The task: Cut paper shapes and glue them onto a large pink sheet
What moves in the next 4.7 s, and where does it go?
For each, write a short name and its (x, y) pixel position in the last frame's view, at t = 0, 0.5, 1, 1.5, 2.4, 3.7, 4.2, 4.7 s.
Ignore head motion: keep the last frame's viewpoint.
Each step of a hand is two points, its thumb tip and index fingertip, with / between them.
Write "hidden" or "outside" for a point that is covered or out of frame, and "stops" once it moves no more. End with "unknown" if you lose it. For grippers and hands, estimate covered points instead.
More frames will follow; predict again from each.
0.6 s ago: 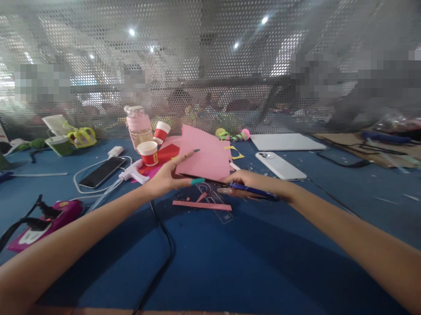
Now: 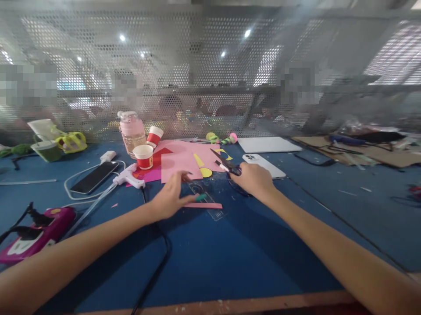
blue-handled scissors: (232, 171) (238, 168) (245, 178) stops
narrow pink paper strip: (203, 206) (203, 197) (183, 189) (187, 186) (200, 186) (190, 168) (170, 162) (196, 174)
left hand: (195, 196)/(190, 176) (195, 202)/(199, 200) (191, 182)/(183, 175) (188, 178)/(178, 171) (189, 184)/(189, 184) (168, 166)/(170, 163) (181, 170)/(175, 171) (188, 187)/(182, 191)
right hand: (229, 172)/(239, 174) (238, 171)/(245, 173) (200, 188)/(200, 187) (180, 195)/(183, 202) (201, 192)/(208, 201) (207, 172)/(211, 177) (212, 169)/(216, 162) (207, 174)/(203, 164)

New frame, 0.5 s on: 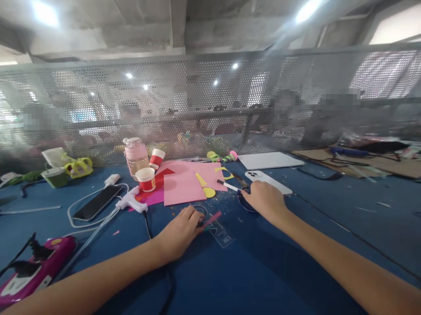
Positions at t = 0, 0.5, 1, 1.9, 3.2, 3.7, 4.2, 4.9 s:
blue-handled scissors: (243, 187) (252, 198) stops
narrow pink paper strip: (208, 222) (186, 214) (190, 211) (203, 211) (193, 191) (174, 185) (199, 198) (199, 205)
left hand: (201, 227)/(205, 224) (195, 204)/(187, 196) (192, 200)/(182, 192) (194, 206)/(193, 207) (172, 187)/(174, 185) (184, 192)/(179, 193) (193, 209)/(187, 214) (196, 211)/(193, 216)
right hand: (244, 191)/(252, 192) (205, 211)/(205, 209) (185, 220)/(188, 227) (206, 216)/(214, 225) (211, 193)/(216, 198) (216, 190)/(220, 182) (211, 196)/(206, 186) (207, 212)/(205, 206)

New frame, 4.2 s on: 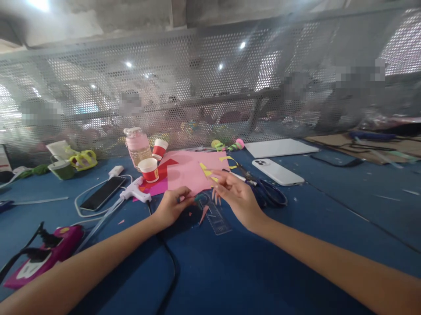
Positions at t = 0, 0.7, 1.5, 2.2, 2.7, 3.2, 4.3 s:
narrow pink paper strip: (199, 186) (200, 194) (194, 190) (190, 187) (189, 186) (189, 186) hidden
left hand: (195, 198)/(189, 203) (198, 200)/(195, 205) (194, 202)/(192, 186) (196, 204)/(196, 189) (195, 204)/(197, 190) (196, 204)/(195, 189) (193, 207)/(195, 191)
right hand: (213, 185)/(209, 174) (209, 200)/(207, 195) (201, 163)/(200, 155) (186, 167)/(185, 161) (186, 169)/(187, 161) unknown

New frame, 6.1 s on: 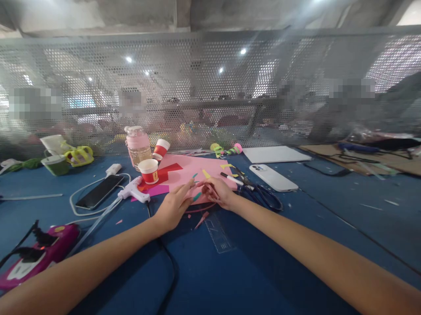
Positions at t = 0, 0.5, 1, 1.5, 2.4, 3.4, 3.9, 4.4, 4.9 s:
narrow pink paper strip: (198, 207) (190, 215) (195, 176) (205, 178) (199, 192) (187, 231) (192, 190) (185, 187) (197, 189)
left hand: (192, 195)/(197, 181) (186, 188)/(182, 181) (182, 185)/(184, 186) (196, 198)/(196, 191) (201, 225)/(204, 187) (199, 202)/(196, 209) (179, 178)/(175, 186) (188, 187)/(195, 178) (195, 199)/(198, 203)
right hand: (204, 183)/(195, 186) (199, 183)/(192, 184) (189, 193)/(184, 195) (198, 182)/(188, 192) (196, 198)/(203, 210) (212, 178)/(207, 186) (201, 199)/(203, 205) (200, 190)/(203, 203) (208, 184)/(205, 204)

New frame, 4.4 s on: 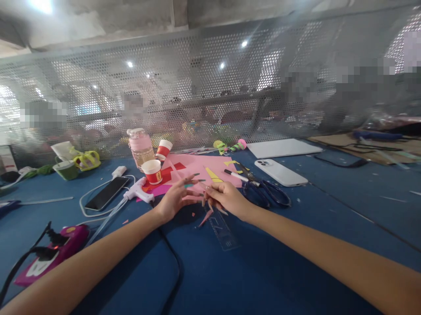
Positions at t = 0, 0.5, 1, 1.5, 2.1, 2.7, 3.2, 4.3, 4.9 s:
narrow pink paper strip: (187, 186) (199, 187) (205, 194) (203, 188) (188, 182) (205, 194) (199, 208) (197, 192) (196, 192)
left hand: (190, 186)/(197, 176) (198, 197)/(201, 201) (203, 204)/(200, 211) (203, 198)/(199, 208) (182, 174)/(200, 183) (208, 210)/(191, 220) (199, 199)/(196, 211) (195, 193)/(196, 199) (192, 193)/(197, 195)
right hand: (201, 187)/(205, 201) (208, 181)/(207, 201) (205, 181)/(200, 192) (207, 187)/(202, 189) (199, 195)/(206, 206) (206, 178)/(201, 190) (202, 208)/(195, 200) (200, 190)/(202, 206) (201, 191)/(202, 205)

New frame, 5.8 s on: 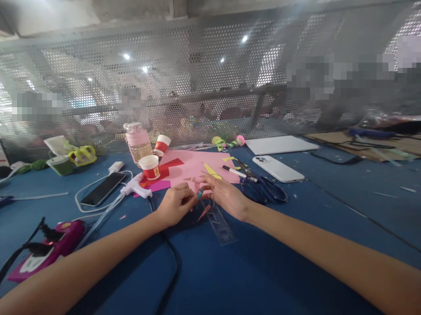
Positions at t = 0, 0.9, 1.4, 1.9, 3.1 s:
left hand: (197, 195)/(193, 206) (198, 195)/(193, 207) (198, 194)/(193, 209) (202, 199)/(194, 212) (194, 191)/(196, 181)
right hand: (205, 176)/(192, 177) (203, 177)/(205, 186) (205, 171)/(193, 172) (207, 172)/(188, 180) (200, 188)/(206, 197)

